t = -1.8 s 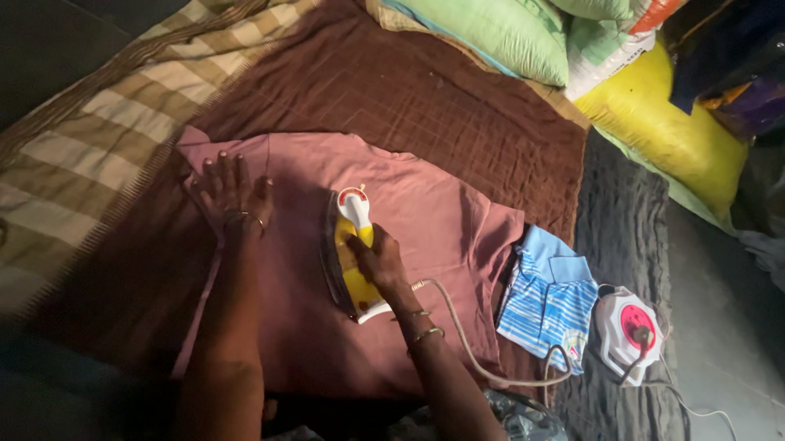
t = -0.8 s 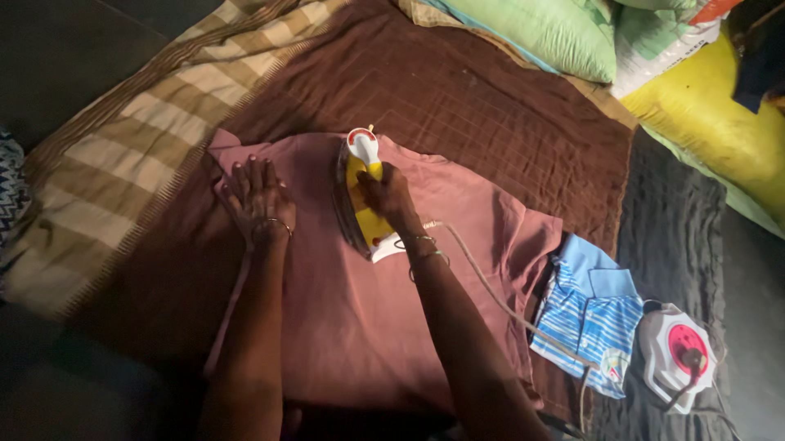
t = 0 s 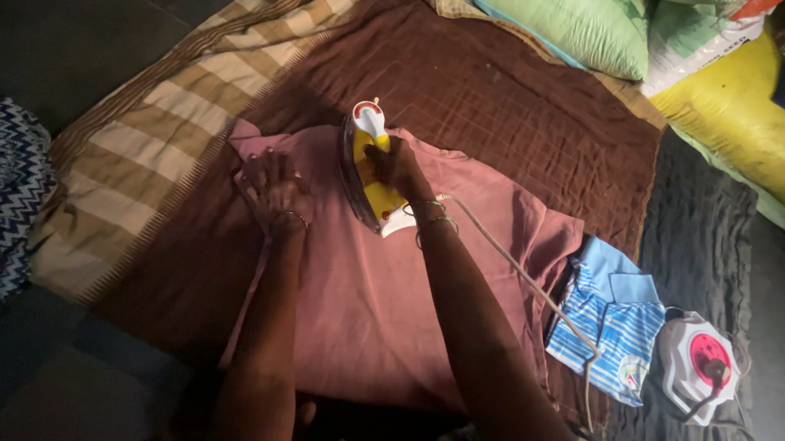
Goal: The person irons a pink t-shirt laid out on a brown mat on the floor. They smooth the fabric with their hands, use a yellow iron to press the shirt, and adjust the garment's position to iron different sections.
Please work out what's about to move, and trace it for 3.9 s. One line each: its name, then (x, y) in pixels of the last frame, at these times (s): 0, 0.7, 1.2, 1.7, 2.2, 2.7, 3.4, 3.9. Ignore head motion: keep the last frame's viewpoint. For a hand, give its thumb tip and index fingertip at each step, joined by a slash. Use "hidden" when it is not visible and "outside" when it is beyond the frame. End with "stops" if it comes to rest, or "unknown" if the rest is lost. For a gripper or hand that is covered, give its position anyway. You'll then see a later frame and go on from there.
yellow and white iron: (373, 170) (365, 223) (348, 173) (349, 197) (346, 199) (346, 201) (363, 278) (349, 282)
left hand: (298, 177)/(283, 156) (259, 173)/(243, 157) (265, 176)/(258, 164) (273, 176)/(269, 165) (268, 188)/(265, 171) (265, 235)/(246, 212) (249, 286)/(230, 277) (250, 294)/(228, 292)
right hand: (369, 149)/(373, 160) (358, 198)/(365, 211) (342, 145)/(353, 155) (338, 170)/(346, 177) (338, 173)/(353, 171) (335, 184)/(344, 187) (357, 275)/(357, 270) (345, 281)/(345, 251)

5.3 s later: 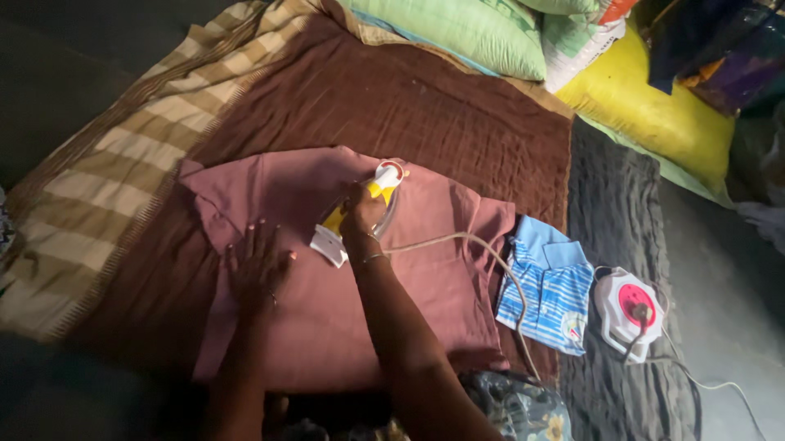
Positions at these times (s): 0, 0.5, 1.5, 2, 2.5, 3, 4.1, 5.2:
yellow and white iron: (361, 212) (359, 191) (371, 171) (371, 171) (369, 170) (376, 185) (452, 275) (437, 232)
right hand: (356, 184)/(359, 186) (364, 156)/(366, 160) (375, 140)/(372, 145) (374, 143)/(376, 143) (372, 141)/(369, 145) (378, 164)/(369, 170) (450, 257)/(455, 263) (440, 218)/(436, 218)

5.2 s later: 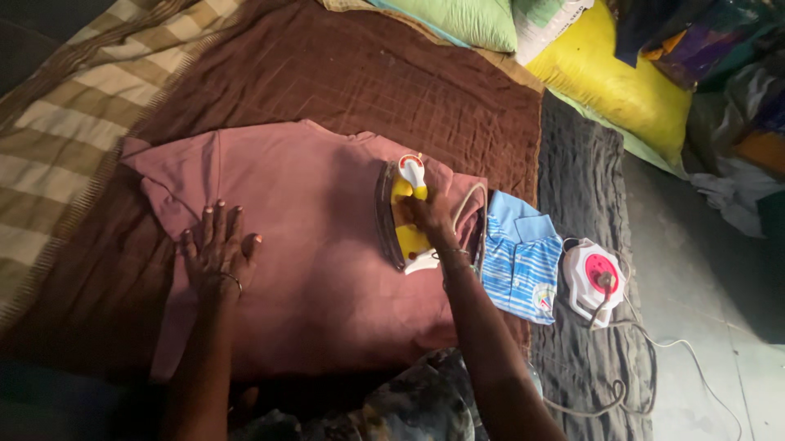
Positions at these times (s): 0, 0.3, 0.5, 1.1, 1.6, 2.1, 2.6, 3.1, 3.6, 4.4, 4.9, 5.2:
yellow and white iron: (407, 213) (405, 194) (405, 180) (399, 212) (390, 251) (344, 261) (363, 264) (332, 264) (281, 268) (361, 304) (319, 304) (340, 296)
left hand: (258, 235)/(236, 206) (258, 236)/(238, 207) (261, 233)/(241, 206) (255, 231)/(232, 205) (252, 238)/(229, 206) (245, 231)/(230, 204) (248, 232)/(233, 207) (165, 237)/(151, 229) (170, 239)/(152, 233) (172, 241)/(156, 236) (170, 241)/(163, 235) (173, 250)/(152, 240)
right hand: (410, 198)/(406, 198) (405, 175)/(409, 172) (404, 154)/(406, 166) (396, 197)/(397, 206) (391, 239)/(399, 232) (341, 256)/(349, 236) (364, 261)/(358, 241) (331, 261)/(327, 238) (285, 268)/(269, 237) (363, 304)/(355, 277) (322, 303)/(318, 276) (338, 291)/(338, 268)

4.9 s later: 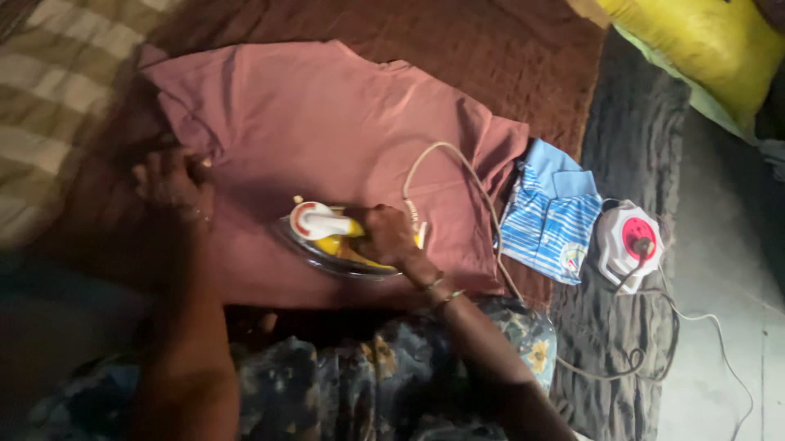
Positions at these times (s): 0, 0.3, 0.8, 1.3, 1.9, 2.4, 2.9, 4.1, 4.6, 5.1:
yellow and white iron: (345, 240) (366, 234) (447, 234) (450, 227) (484, 214) (510, 216) (523, 215) (519, 201) (501, 204) (474, 202)
pink t-shirt: (339, 178) (339, 178) (340, 186) (341, 187) (310, 185) (301, 185) (313, 186) (297, 184) (274, 184) (279, 184)
left hand: (199, 166)/(193, 159) (202, 175)/(182, 163) (240, 153)/(188, 153) (209, 138)/(184, 122) (375, 205)/(372, 168) (408, 282)/(410, 274) (429, 236)/(426, 234) (416, 208)/(414, 165) (390, 254)/(393, 246) (390, 252)/(388, 248)
right hand: (348, 239)/(346, 213) (365, 229)/(366, 206) (445, 228)/(458, 216) (453, 221)/(464, 208) (490, 208)/(503, 200) (517, 206)/(526, 209) (530, 203)/(535, 207) (524, 193)/(532, 194) (506, 193)/(515, 194) (475, 192)/(490, 189)

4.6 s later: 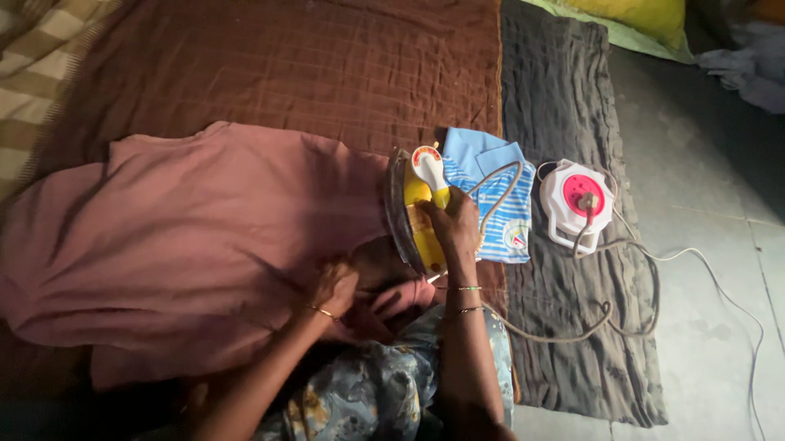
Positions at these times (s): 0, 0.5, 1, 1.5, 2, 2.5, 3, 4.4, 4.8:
yellow and white iron: (422, 213) (396, 218) (382, 185) (375, 215) (368, 219) (355, 212) (336, 173) (369, 241) (362, 227)
pink t-shirt: (208, 251) (211, 250) (208, 251) (208, 251) (208, 251) (190, 257) stops
left hand: (347, 288)/(348, 279) (339, 288)/(338, 284) (355, 279)/(343, 270) (288, 215)/(275, 189) (274, 142)/(256, 109) (240, 138)/(226, 132) (293, 211)/(279, 188) (308, 309)/(298, 290) (318, 310)/(320, 283)
right hand: (421, 202)/(435, 199) (392, 209)/(411, 200) (381, 169)/(397, 164) (366, 201)/(382, 171) (357, 210)/(376, 197) (346, 200)/(361, 194) (326, 157)/(340, 150) (365, 227)/(385, 216) (357, 211)/(373, 199)

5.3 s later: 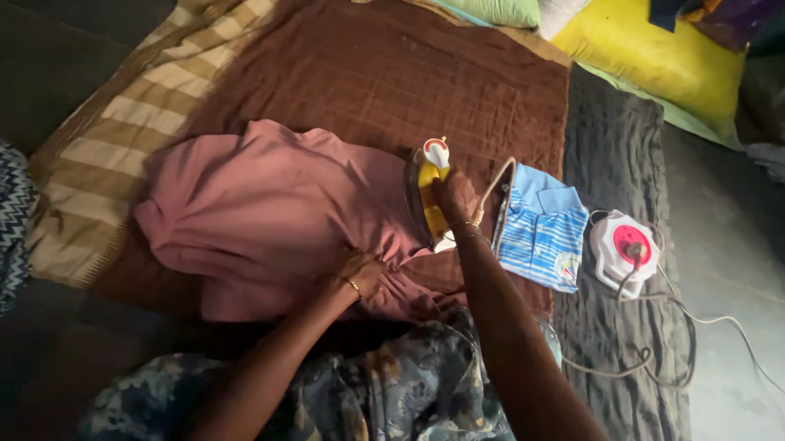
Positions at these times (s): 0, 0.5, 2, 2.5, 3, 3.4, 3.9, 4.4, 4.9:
yellow and white iron: (434, 196) (444, 214) (460, 235) (506, 215) (577, 224) (612, 252) (593, 221) (504, 199) (473, 204)
pink t-shirt: (293, 223) (293, 223) (293, 223) (301, 223) (329, 225) (403, 217) (401, 225) (392, 229) (394, 233)
left hand: (372, 285)/(375, 272) (376, 282)/(375, 263) (351, 233)/(352, 218) (414, 266)/(399, 230) (451, 196)/(449, 181) (478, 236)/(493, 207) (366, 266)/(373, 240) (353, 303)/(360, 267) (295, 213)/(283, 220)
right hand: (435, 179)/(449, 172) (443, 197)/(454, 193) (458, 217)/(462, 223) (511, 201)/(516, 209) (587, 210)/(592, 215) (621, 238)/(629, 246) (601, 208)/(609, 213) (509, 187)/(523, 173) (473, 193)/(478, 190)

